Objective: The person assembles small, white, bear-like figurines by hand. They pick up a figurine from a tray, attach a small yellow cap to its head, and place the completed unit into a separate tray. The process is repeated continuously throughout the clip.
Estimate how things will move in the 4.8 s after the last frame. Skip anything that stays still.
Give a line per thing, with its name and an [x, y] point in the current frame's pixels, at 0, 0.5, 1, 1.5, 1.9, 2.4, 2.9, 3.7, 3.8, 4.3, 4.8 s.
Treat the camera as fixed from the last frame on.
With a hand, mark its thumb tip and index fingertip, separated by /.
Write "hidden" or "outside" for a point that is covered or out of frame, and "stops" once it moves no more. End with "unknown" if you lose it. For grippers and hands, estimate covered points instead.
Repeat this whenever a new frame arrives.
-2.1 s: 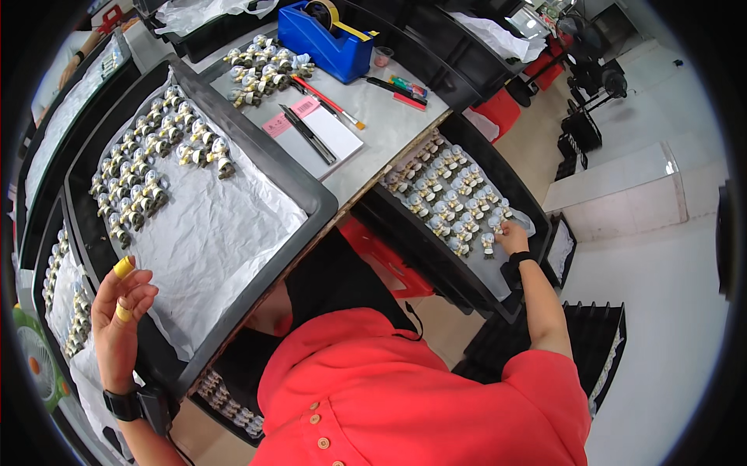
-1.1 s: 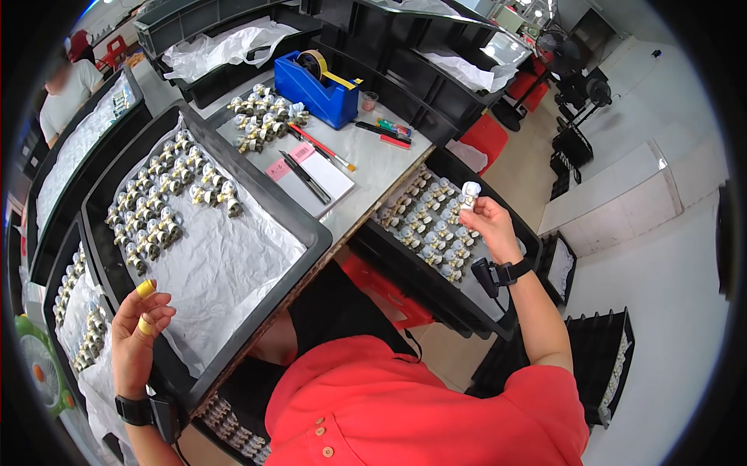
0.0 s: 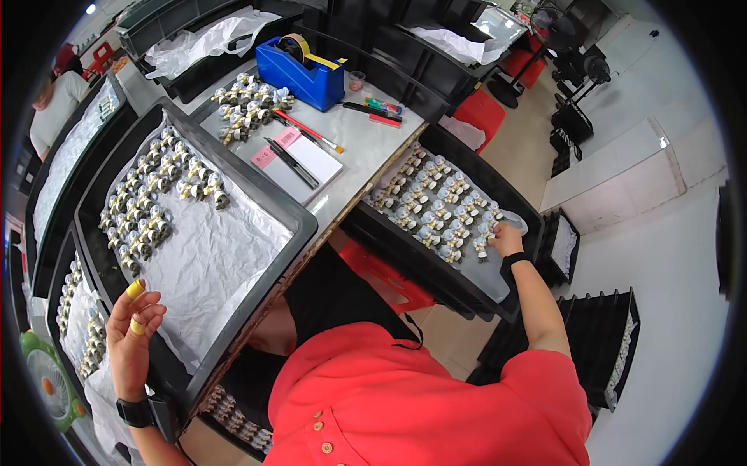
white and gold figurine: [188, 186] [188, 186] [188, 186] [188, 186] [164, 200] [133, 220] [103, 243] [105, 254] [106, 256] [112, 257] [117, 262]
right hand: [490, 242]/[498, 234] [483, 256]/[492, 245] [445, 180]/[447, 175] [119, 203]/[114, 185] [200, 188]/[186, 172] [200, 180]/[186, 173] [116, 247]/[99, 223] [115, 258]/[99, 231] [116, 262]/[101, 236] [120, 265]/[102, 238] [125, 273]/[108, 250]

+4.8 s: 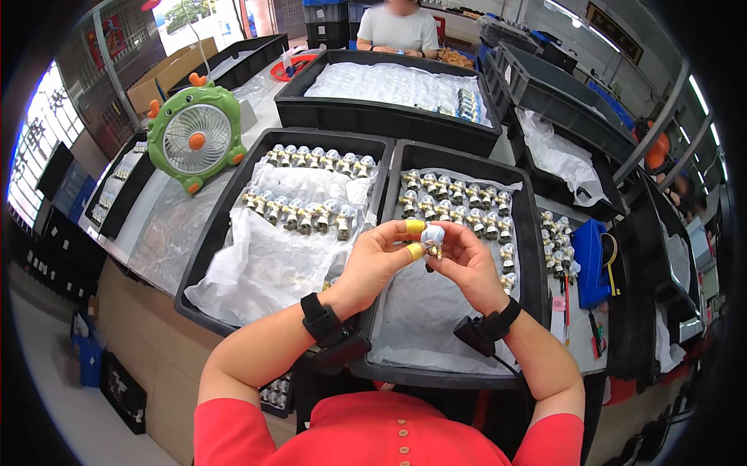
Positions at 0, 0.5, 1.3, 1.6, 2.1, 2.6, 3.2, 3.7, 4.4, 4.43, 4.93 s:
left hand: [423, 248]/[426, 227] [425, 243]/[428, 230] [412, 233]/[418, 220] [410, 227]/[418, 211] [410, 230]/[417, 218] [412, 228]/[418, 216] [416, 230]/[416, 226] [424, 244]/[421, 235] [426, 259]/[427, 221] stops
right hand: [432, 258]/[433, 225] [427, 267]/[434, 232] [430, 267]/[437, 225] [436, 263]/[437, 233] [447, 251]/[438, 236] [455, 244]/[433, 235] [448, 249]/[427, 239] [433, 263]/[429, 247] [440, 256]/[447, 244] stops

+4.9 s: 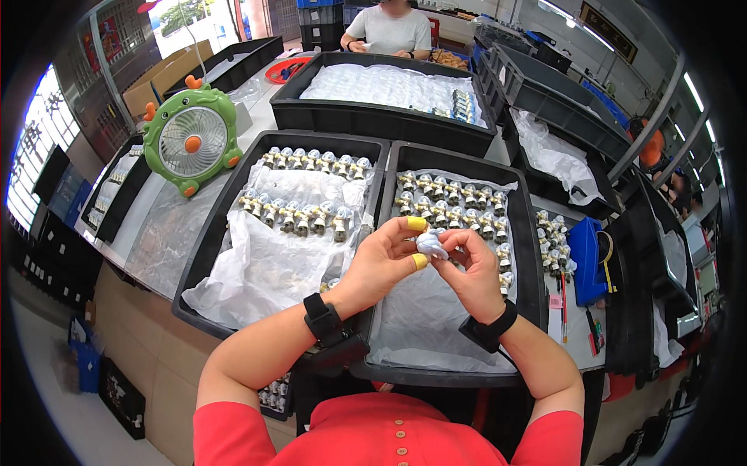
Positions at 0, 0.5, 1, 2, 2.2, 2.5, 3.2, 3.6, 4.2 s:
white and gold figurine: [430, 245] [421, 238] [422, 238] [418, 236] [419, 237] [422, 235] [423, 232] [385, 207] [222, 247]
left hand: [424, 258]/[425, 219] [411, 240]/[417, 214] [410, 239]/[417, 213] [407, 238]/[411, 211] [408, 239]/[412, 212] [410, 240]/[414, 211] [427, 244]/[424, 205] [389, 217]/[386, 186] [227, 252]/[228, 228]
right hand: [435, 257]/[444, 248] [428, 272]/[431, 250] [426, 271]/[445, 222] [426, 270]/[441, 227] [426, 270]/[441, 228] [426, 268]/[439, 235] [436, 254]/[422, 237] [441, 246]/[431, 232] [432, 257]/[424, 246]

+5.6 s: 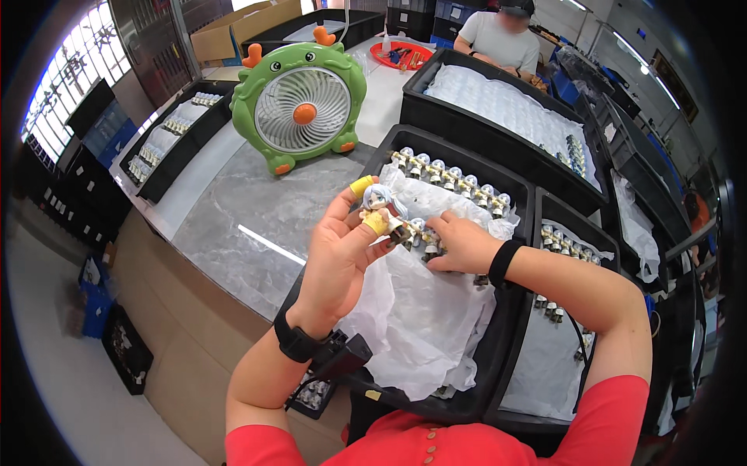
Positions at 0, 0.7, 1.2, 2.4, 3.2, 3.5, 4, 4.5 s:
white and gold figurine: [383, 210] [380, 209] [378, 208] [343, 185] [327, 271] [370, 322] [403, 194] [410, 172]
white tissue paper sheet: [414, 317] [414, 317] [414, 317] [412, 314] [414, 289] [439, 255] [455, 230] [449, 224]
left hand: [379, 212]/[373, 181] [379, 212]/[372, 180] [376, 209]/[369, 179] [340, 192]/[334, 172] [333, 278]/[342, 242] [366, 336]/[395, 304] [406, 207]/[409, 185] [406, 174]/[409, 158]
right hand: [433, 264]/[433, 225] [459, 270]/[458, 226] [491, 284]/[494, 239] [442, 380]/[428, 367] [501, 233]/[493, 232] [514, 198]/[503, 198] [499, 205]/[505, 178] [484, 226]/[476, 202]

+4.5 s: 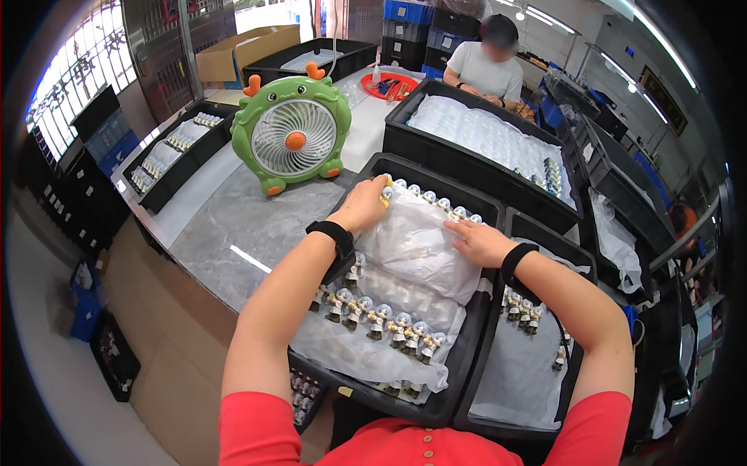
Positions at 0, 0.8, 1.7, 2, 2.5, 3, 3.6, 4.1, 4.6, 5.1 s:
white and gold figurine: [386, 196] [405, 197] [393, 202] stops
white and gold figurine: [559, 358] [559, 358] [559, 358] [557, 351] [552, 337] [535, 323] [531, 326] [530, 324] [528, 320] [530, 313]
left hand: [382, 198]/[386, 183] [404, 208]/[408, 189] [441, 244]/[446, 224] [554, 359]/[558, 347] [536, 322]/[539, 309] [523, 329]/[522, 298] [521, 335]/[524, 305] [520, 336]/[523, 300] [517, 330]/[517, 296] [518, 319]/[521, 286]
right hand: [455, 244]/[448, 223] [458, 255]/[453, 231] [570, 328]/[570, 318] [549, 360]/[552, 341] [546, 348]/[549, 336] [525, 342]/[540, 312] [519, 348]/[538, 310] [516, 348]/[536, 311] [516, 343]/[532, 310] [519, 333]/[532, 308]

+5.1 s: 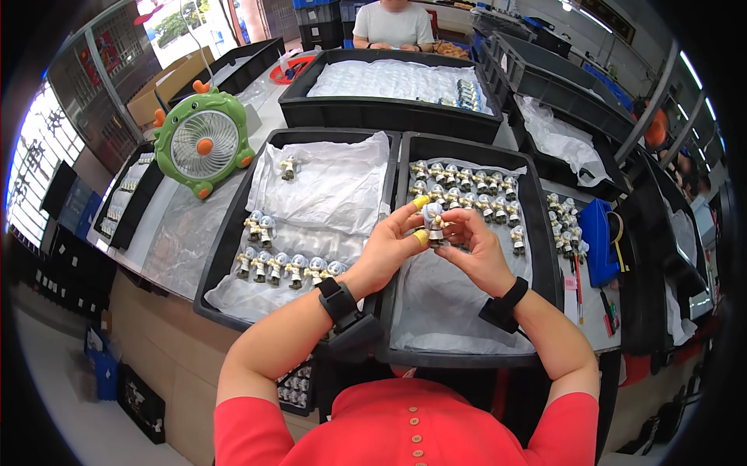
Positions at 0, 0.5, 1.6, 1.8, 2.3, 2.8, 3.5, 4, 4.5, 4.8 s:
white and gold figurine: [434, 223] [431, 221] [433, 221] [433, 222] [430, 222] [441, 231] [451, 226] stops
left hand: [428, 234]/[427, 200] [422, 221]/[424, 196] [423, 222]/[427, 196] [424, 224]/[428, 197] [436, 235]/[432, 199] [443, 234]/[440, 202] [320, 273]/[337, 259] [328, 275]/[335, 265] stops
right hand: [439, 250]/[444, 219] [437, 246]/[445, 209] [436, 247]/[446, 207] [436, 247]/[446, 207] [438, 251]/[446, 203] [440, 257]/[445, 206] [451, 250]/[460, 199] stops

